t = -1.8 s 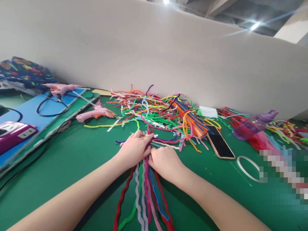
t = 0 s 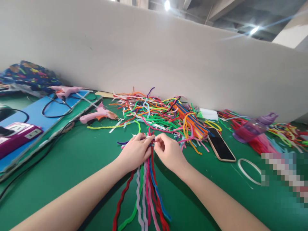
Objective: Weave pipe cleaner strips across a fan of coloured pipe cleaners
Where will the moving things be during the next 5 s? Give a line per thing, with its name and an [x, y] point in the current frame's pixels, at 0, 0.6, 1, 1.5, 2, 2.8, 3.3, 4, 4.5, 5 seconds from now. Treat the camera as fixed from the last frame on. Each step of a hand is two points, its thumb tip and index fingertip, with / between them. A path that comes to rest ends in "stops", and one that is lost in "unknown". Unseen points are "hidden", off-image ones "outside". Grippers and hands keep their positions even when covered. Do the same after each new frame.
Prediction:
left hand: [151, 147]/[155, 136] [144, 143]/[146, 138] [141, 142]/[143, 140] [140, 145]/[142, 141] [144, 147]/[144, 148] [140, 144]/[140, 144] [141, 142]/[142, 141] [144, 141]/[146, 140] stops
right hand: [156, 145]/[154, 144] [152, 148]/[148, 137] [155, 147]/[150, 139] [160, 145]/[154, 140] [153, 145]/[154, 146] [154, 143]/[154, 146] [153, 144]/[152, 143] [152, 142]/[148, 140] stops

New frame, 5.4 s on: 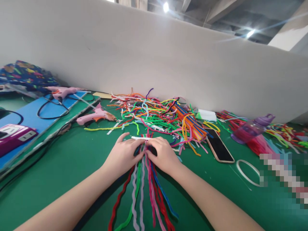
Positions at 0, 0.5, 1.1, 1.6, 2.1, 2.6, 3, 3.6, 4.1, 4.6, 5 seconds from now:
left hand: [144, 150]/[146, 142] [139, 147]/[145, 142] [138, 148]/[143, 143] [140, 145]/[142, 142] [139, 144]/[142, 143] [137, 145]/[137, 148] [137, 146]/[137, 149] [138, 146]/[141, 149] [138, 146]/[140, 148] stops
right hand: [147, 152]/[145, 146] [148, 147]/[144, 145] [144, 148]/[144, 143] [145, 144]/[146, 145] [147, 140]/[145, 140] [154, 144]/[153, 145] [155, 147]/[155, 147] [154, 146]/[152, 147] stops

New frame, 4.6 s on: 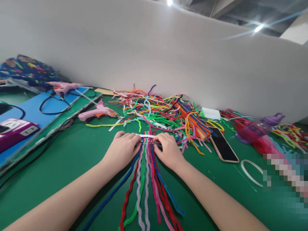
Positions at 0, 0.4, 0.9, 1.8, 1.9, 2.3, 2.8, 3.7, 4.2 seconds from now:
left hand: [140, 142]/[139, 143] [140, 142]/[140, 144] [140, 144]/[141, 143] [140, 141]/[140, 142] [138, 141]/[139, 142] [138, 142]/[141, 142] [137, 142]/[142, 142] [141, 140]/[144, 138] [141, 141]/[145, 138]
right hand: [156, 144]/[154, 144] [156, 144]/[153, 143] [156, 145]/[151, 143] [157, 142]/[153, 142] [156, 143]/[153, 142] [156, 144]/[152, 142] [156, 144]/[152, 142] [155, 142]/[153, 137] [154, 143]/[151, 138]

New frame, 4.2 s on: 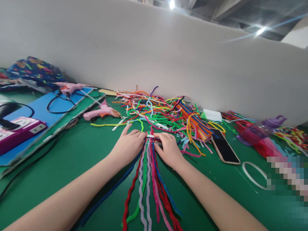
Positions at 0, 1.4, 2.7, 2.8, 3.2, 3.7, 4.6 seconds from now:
left hand: [144, 140]/[147, 138] [144, 141]/[145, 141] [140, 141]/[142, 144] [141, 141]/[143, 143] [141, 141]/[139, 145] [142, 142]/[144, 143] [142, 141]/[141, 143]
right hand: [156, 143]/[153, 138] [157, 143]/[156, 143] [164, 142]/[164, 144] [164, 142]/[163, 143] [161, 141]/[158, 142] [161, 140]/[159, 141] [158, 136]/[157, 138]

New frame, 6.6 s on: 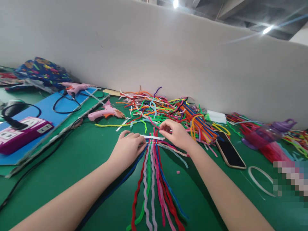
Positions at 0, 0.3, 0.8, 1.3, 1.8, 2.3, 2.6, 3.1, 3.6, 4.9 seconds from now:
left hand: [146, 143]/[144, 146] [146, 143]/[148, 145] [146, 143]/[147, 145] [147, 142]/[146, 144] [146, 143]/[147, 144] [147, 145]/[145, 147] [148, 145]/[147, 147] [150, 147]/[147, 147] [150, 146]/[149, 147] [147, 144]/[146, 146]
right hand: [160, 133]/[159, 132] [162, 142]/[162, 143] [169, 141]/[166, 140] [163, 143]/[163, 143] [162, 142]/[161, 143] [163, 146]/[160, 147] [162, 147]/[160, 148] [160, 148]/[157, 148] [160, 149]/[155, 148] [154, 142]/[149, 142]

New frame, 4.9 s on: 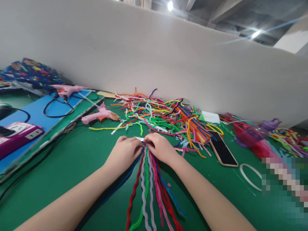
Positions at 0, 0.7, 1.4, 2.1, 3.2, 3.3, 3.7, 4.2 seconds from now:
woven fan of coloured pipe cleaners: [150, 176] [150, 177] [151, 176] [154, 178] [158, 163] [158, 162] [158, 158] [157, 162]
left hand: [142, 146]/[142, 149] [140, 145]/[141, 148] [141, 135]/[140, 145] [136, 131]/[142, 136] [139, 132]/[145, 131] [138, 131]/[142, 128] [132, 138]/[133, 130] [135, 142]/[133, 143]

